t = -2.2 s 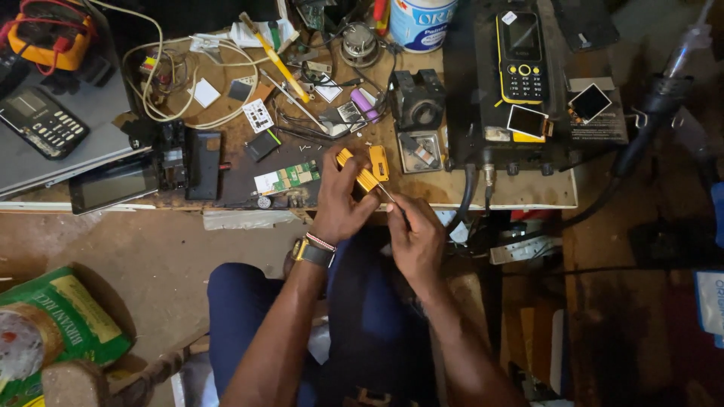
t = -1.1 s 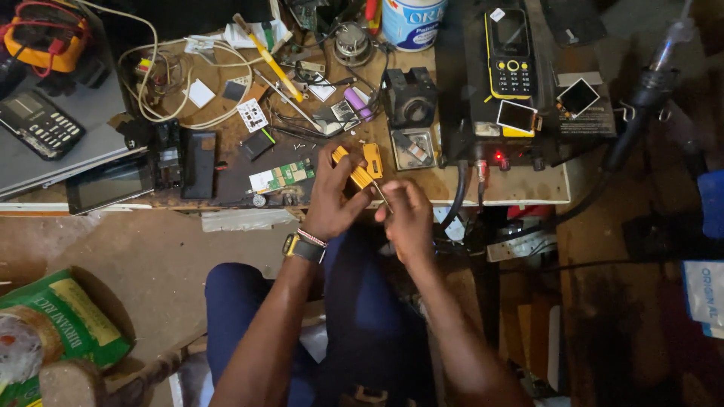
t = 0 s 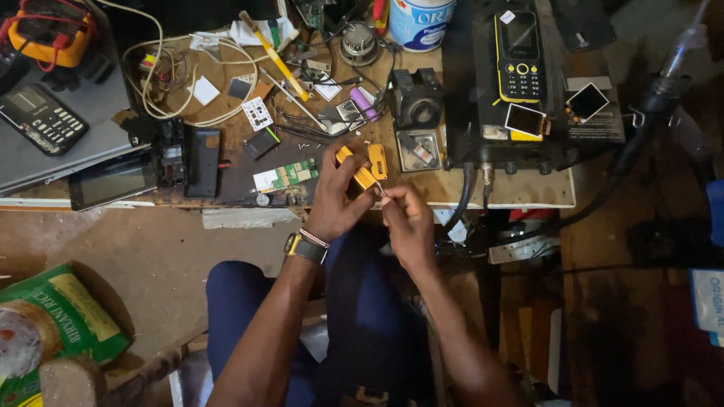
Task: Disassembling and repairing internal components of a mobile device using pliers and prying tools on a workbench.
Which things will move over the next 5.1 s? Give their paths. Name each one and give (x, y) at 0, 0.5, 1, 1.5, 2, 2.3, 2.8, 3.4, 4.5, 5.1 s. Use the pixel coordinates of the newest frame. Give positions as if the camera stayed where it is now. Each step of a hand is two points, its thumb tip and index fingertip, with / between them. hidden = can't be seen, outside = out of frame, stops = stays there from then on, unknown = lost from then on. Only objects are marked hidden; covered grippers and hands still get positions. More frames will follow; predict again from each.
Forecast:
small black-handled screwdriver: (389, 201) (390, 194) (387, 195) (388, 198) (391, 198) (413, 200) (391, 210) (397, 212) stops
left hand: (379, 190)/(368, 165) (374, 187)/(360, 160) (358, 173)/(345, 147) (370, 181)/(355, 150) (368, 181)/(356, 152) (365, 177)/(351, 149) (376, 194)/(365, 164) (373, 195)/(364, 164) (373, 194)/(365, 164) (376, 194)/(373, 170)
right hand: (387, 199)/(384, 196) (388, 196)/(388, 187) (391, 194)/(388, 183) (387, 190)/(384, 187) (385, 192)/(383, 187) (406, 203)/(407, 190) (393, 214)/(393, 207) (395, 216)/(394, 210) (396, 216)/(394, 212) (398, 205)/(386, 213)

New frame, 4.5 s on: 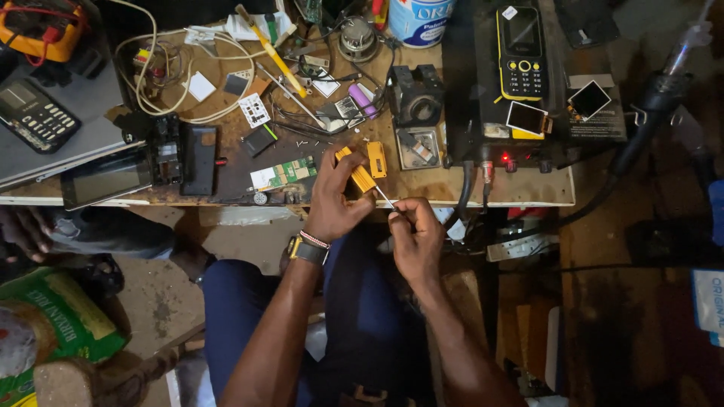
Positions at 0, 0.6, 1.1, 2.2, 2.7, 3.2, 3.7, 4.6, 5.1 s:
small black-handled screwdriver: (397, 211) (396, 212) (389, 207) (392, 209) (388, 207) (394, 214) (392, 215) (382, 151) (361, 16)
left hand: (373, 192)/(365, 162) (376, 192)/(373, 168) (376, 192)/(373, 168) (377, 190)/(379, 171) (377, 191)/(375, 174) (379, 193)/(378, 175) (382, 192)/(380, 175) (380, 181)/(362, 155) (378, 184)/(362, 154)
right hand: (397, 214)/(394, 210) (399, 203)/(386, 211) (384, 205)/(385, 203) (389, 200)/(389, 193) (394, 200)/(391, 191) (394, 201)/(393, 196) (391, 200)/(389, 196) (379, 146)/(379, 137) (366, 5)/(368, 3)

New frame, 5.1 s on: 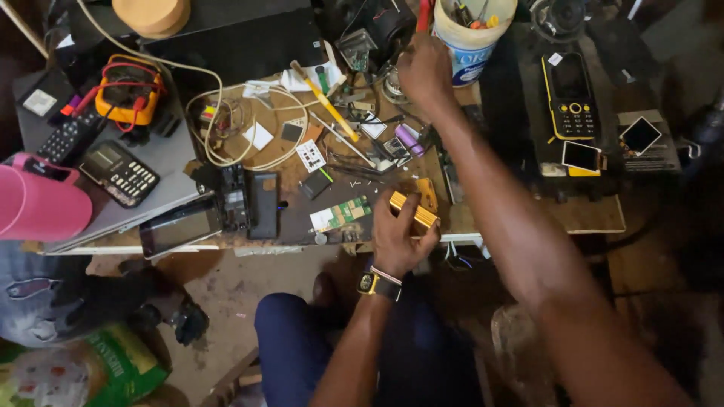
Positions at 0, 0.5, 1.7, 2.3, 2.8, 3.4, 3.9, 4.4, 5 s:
small black-handled screwdriver: (405, 64) (348, 90) hidden hidden hidden hidden hidden hidden hidden
red and yellow pliers: (423, 19) (423, 19) (421, 6) (423, 20) (418, 26) (418, 30) (413, 36) (407, 38) (409, 48)
right hand: (410, 55)/(412, 53) (353, 94)/(359, 100) (421, 37)/(423, 7) (426, 45)/(431, 8) (410, 58)/(430, 37) (409, 65)/(431, 43) (418, 34)/(410, 38) (408, 22)/(406, 38) (427, 27)/(415, 36)

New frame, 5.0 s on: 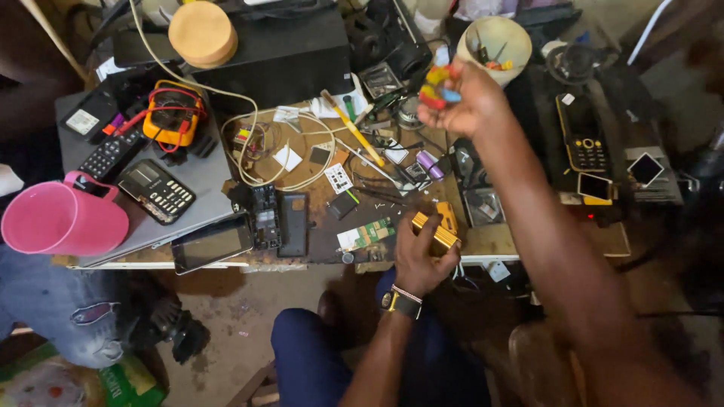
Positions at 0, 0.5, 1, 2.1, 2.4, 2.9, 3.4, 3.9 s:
gold metal device enclosure: (434, 231) (438, 231) (434, 233) (429, 380) (436, 394) (432, 395) (447, 396) (444, 397)
red and yellow pliers: (438, 86) (496, 109) (489, 285) outside outside outside outside outside
left hand: (456, 244)/(440, 216) (459, 241)/(443, 217) (457, 242)/(443, 218) (427, 376)/(424, 337) outside/(431, 356) outside/(445, 370) outside/(459, 365) outside/(458, 371)
right hand: (454, 68)/(441, 75) (539, 149)/(498, 128) (517, 342)/(491, 328) outside outside outside outside outside

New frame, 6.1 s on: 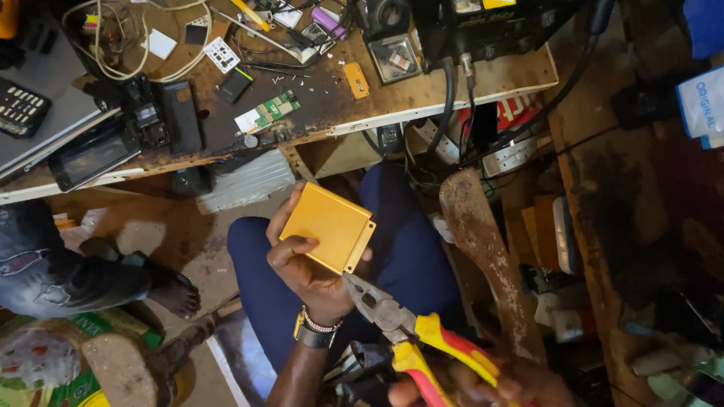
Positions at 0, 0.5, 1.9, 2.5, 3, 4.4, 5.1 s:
gold metal device enclosure: (328, 227) (336, 221) (341, 226) (343, 223) (338, 222) (341, 225) (346, 229)
red and yellow pliers: (423, 345) (413, 343) (432, 345) (424, 345) (423, 349) (438, 347) hidden
left hand: (366, 255)/(310, 243) (369, 250)/(316, 212) (375, 250)/(338, 228) (376, 245)/(338, 223) (373, 250)/(331, 223) (374, 256)/(333, 239) (376, 261)/(327, 239)
right hand: (486, 378)/(455, 384) (445, 383)/(426, 359) (497, 351)/(466, 355) (479, 370)/(483, 384) (485, 365)/(446, 358) (492, 373)/(474, 380) unknown

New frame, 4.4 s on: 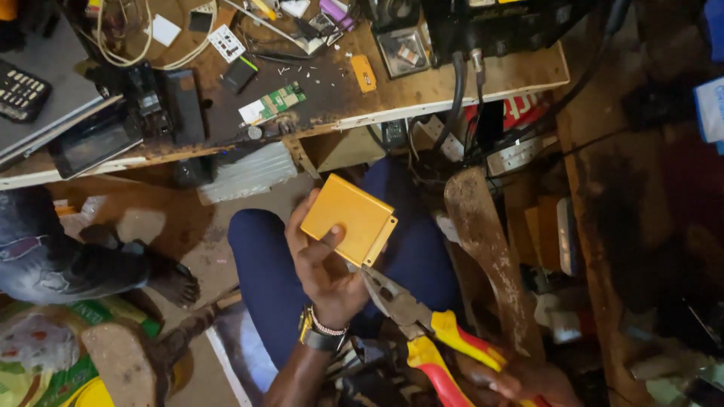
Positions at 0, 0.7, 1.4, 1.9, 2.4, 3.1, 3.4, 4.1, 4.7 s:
gold metal device enclosure: (348, 220) (354, 224) (349, 224) (357, 222) (362, 242) (353, 240) (353, 245) (346, 267) (349, 264)
red and yellow pliers: (441, 345) hidden hidden (431, 347) (450, 327) (440, 339) (441, 343) (438, 346) (441, 335)
left hand: (382, 253)/(341, 234) (384, 258)/(334, 235) (383, 258)/(333, 243) (370, 247)/(331, 222) (361, 251)/(353, 213) (352, 251)/(349, 207) (351, 256)/(342, 202) (351, 277)/(347, 239) (354, 272)/(346, 234)

